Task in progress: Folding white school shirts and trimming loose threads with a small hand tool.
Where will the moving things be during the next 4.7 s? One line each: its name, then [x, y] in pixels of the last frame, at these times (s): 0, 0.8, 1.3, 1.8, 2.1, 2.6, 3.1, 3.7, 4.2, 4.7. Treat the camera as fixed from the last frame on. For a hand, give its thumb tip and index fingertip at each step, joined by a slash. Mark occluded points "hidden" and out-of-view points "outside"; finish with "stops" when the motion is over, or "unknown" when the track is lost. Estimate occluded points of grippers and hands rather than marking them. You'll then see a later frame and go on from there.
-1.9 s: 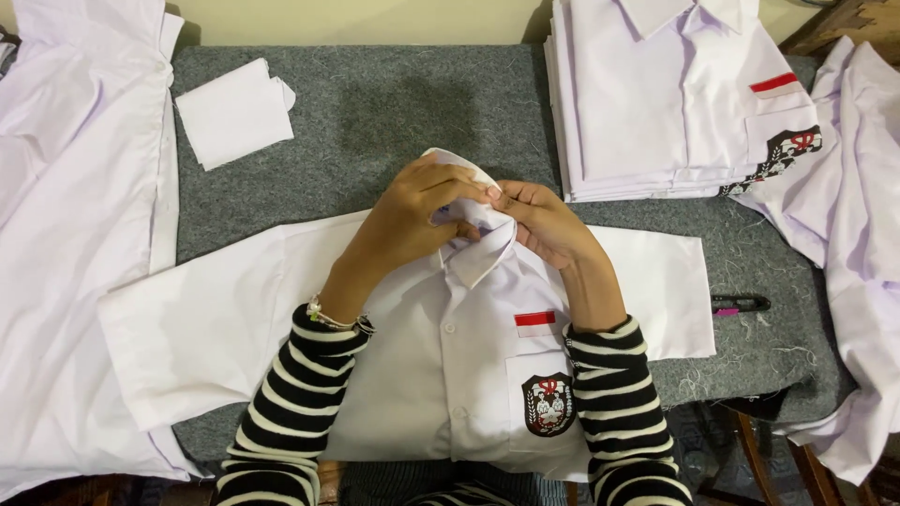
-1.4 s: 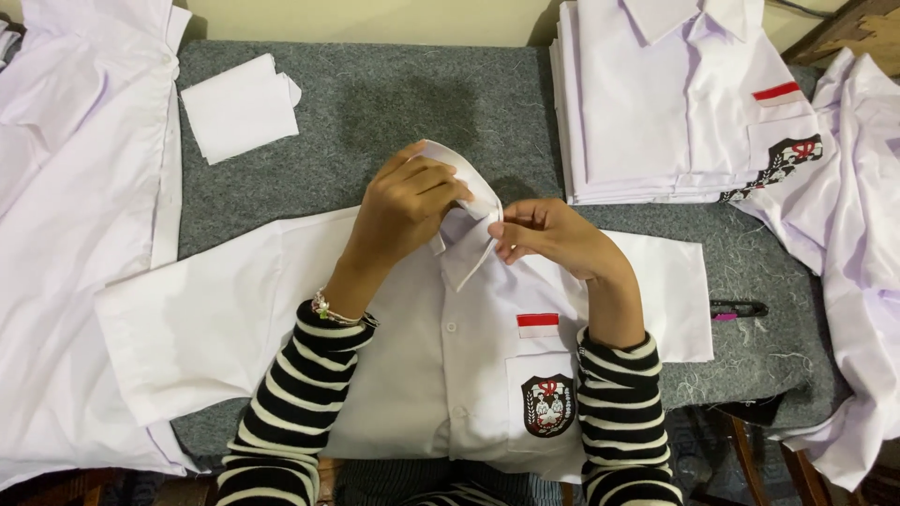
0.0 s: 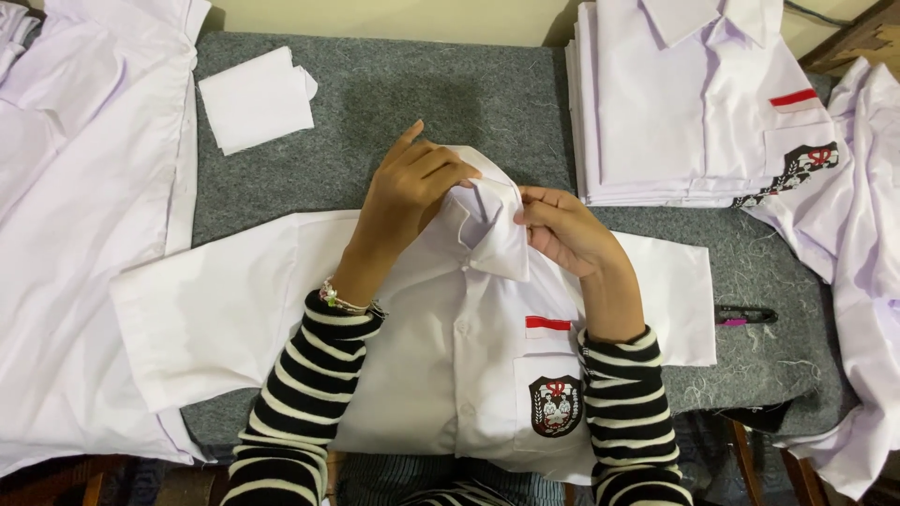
left hand: [472, 176]/[473, 176] [490, 193]/[480, 207] [489, 190]/[478, 209] [486, 181]/[475, 196] [477, 181]/[472, 197] [476, 175]/[476, 191] [476, 184]/[479, 196] [501, 238]/[486, 194] [477, 212]/[473, 213] [431, 198]/[413, 128]
right hand: [516, 216]/[498, 205] [502, 222]/[494, 192] [504, 228]/[498, 197] [513, 245]/[505, 231] [515, 239]/[507, 231] [509, 267]/[502, 255] [533, 200]/[518, 177] [504, 198]/[508, 174] [499, 193]/[496, 174] [506, 198]/[492, 186]

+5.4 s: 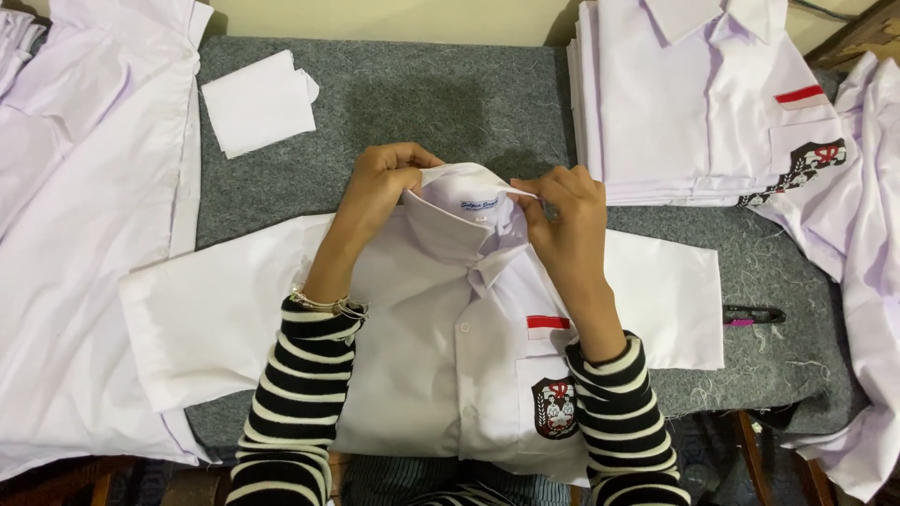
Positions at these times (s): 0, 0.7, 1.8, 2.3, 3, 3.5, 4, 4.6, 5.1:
left hand: [421, 187]/[444, 165] [432, 199]/[456, 163] [443, 179]/[455, 185] [456, 215]/[466, 192] [445, 191]/[452, 196] [440, 186]/[447, 200] [464, 198]/[472, 222] [472, 200]/[482, 220] [460, 188]/[477, 206]
right hand: [518, 192]/[513, 183] [482, 207]/[481, 200] [478, 206]/[465, 191] [481, 212]/[476, 213] [502, 189]/[503, 200] [510, 186]/[513, 188] [487, 223]/[480, 196] [484, 217]/[480, 199] [479, 220]/[471, 217]

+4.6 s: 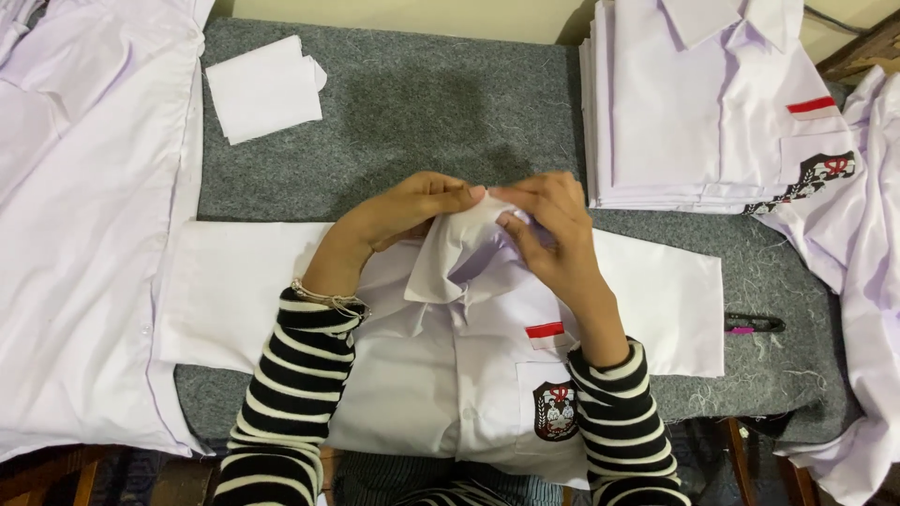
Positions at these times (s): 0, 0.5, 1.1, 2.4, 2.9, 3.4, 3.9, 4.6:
left hand: [482, 197]/[491, 217] [470, 184]/[485, 203] [454, 173]/[456, 188] [440, 180]/[451, 173] [413, 229]/[419, 219] [375, 213]/[364, 204] [426, 176]/[404, 164] [494, 156]/[481, 187]
right hand: [495, 214]/[493, 196] [490, 217]/[482, 214] [453, 254]/[465, 256] [452, 247]/[471, 261] [520, 235]/[518, 216] [577, 198]/[591, 203] [528, 171]/[530, 181] [541, 158]/[520, 153]

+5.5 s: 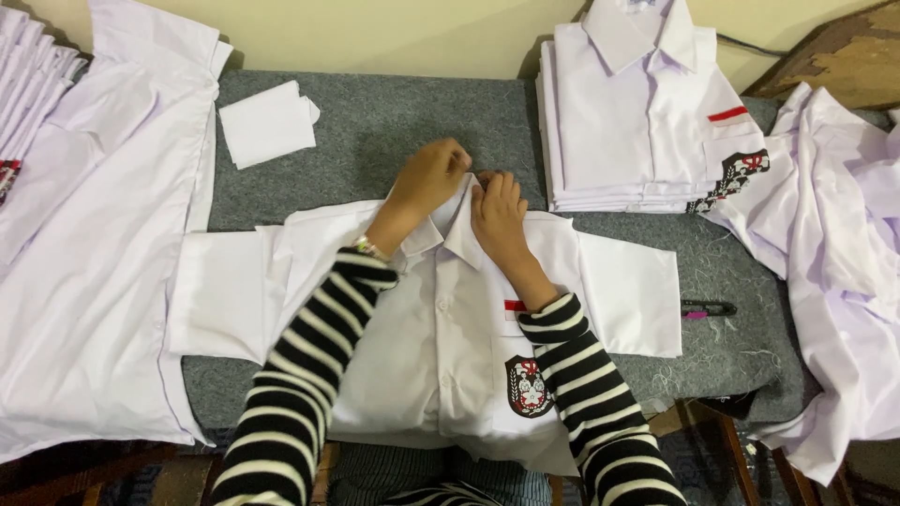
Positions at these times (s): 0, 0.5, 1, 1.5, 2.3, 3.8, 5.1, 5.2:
left hand: [463, 163]/[465, 163] [399, 174]/[403, 186] [398, 171]/[405, 183] [415, 196]/[402, 186] [407, 170]/[407, 174] [293, 214]/[272, 237] [271, 309]/[267, 261] [274, 308]/[269, 261]
right hand: [477, 187]/[481, 184] [472, 178]/[472, 168] [472, 171]/[474, 187] [470, 171]/[480, 186] [471, 170]/[481, 184] [388, 148]/[412, 156] [387, 162]/[405, 175] [387, 163]/[405, 178]

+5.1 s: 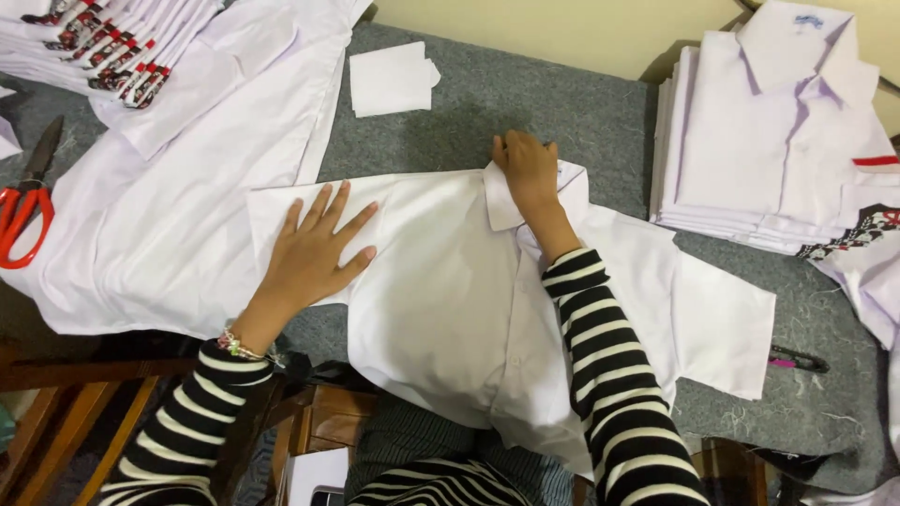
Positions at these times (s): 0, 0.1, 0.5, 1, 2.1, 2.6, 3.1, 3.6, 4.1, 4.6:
left hand: [372, 254]/[376, 209] [374, 253]/[375, 209] [460, 168]/[455, 158] [458, 138]/[465, 140] [604, 205]/[593, 198] [609, 199]/[590, 196] [635, 266]/[651, 231] [630, 275]/[645, 235] stops
right hand: [496, 139]/[509, 155] [496, 140]/[508, 158] [507, 130]/[515, 150] [500, 132]/[510, 149] [685, 254]/[714, 262] [748, 246]/[774, 270] [643, 305]/[652, 271] [729, 327]/[739, 297] [770, 334]/[788, 311] [743, 347]/[739, 344]

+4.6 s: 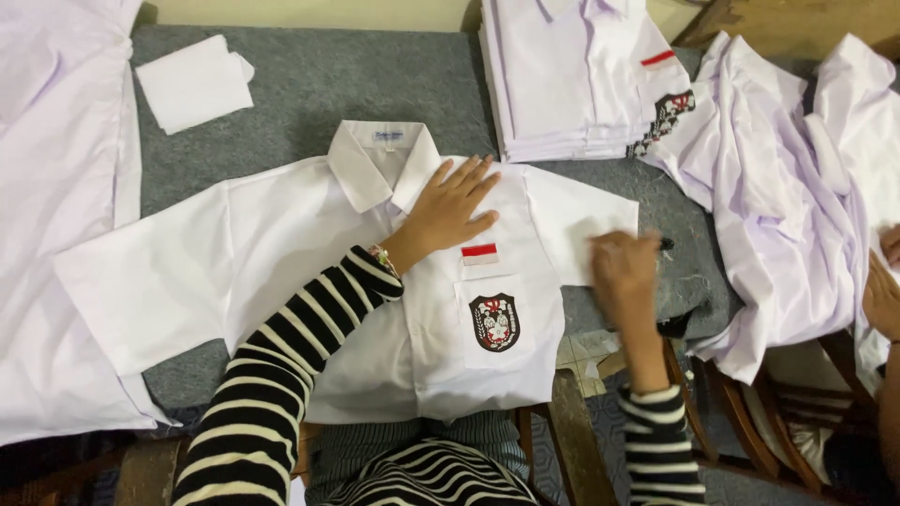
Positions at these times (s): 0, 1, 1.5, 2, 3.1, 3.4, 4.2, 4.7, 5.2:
black and pink thread snips: [664, 245] [664, 245] [664, 245] [664, 245] [573, 274] [547, 279] [534, 274] stops
left hand: [497, 214]/[500, 176] [495, 212]/[497, 177] [493, 214]/[497, 178] [509, 273]/[520, 267] [518, 261]/[516, 252] [522, 261]/[518, 253] [519, 262]/[529, 254] stops
right hand: [600, 248]/[596, 247] [519, 256]/[518, 250] [516, 260]/[515, 253] [614, 244]/[586, 226] [582, 286]/[575, 271] [545, 288]/[546, 269] [529, 278]/[543, 275] stops

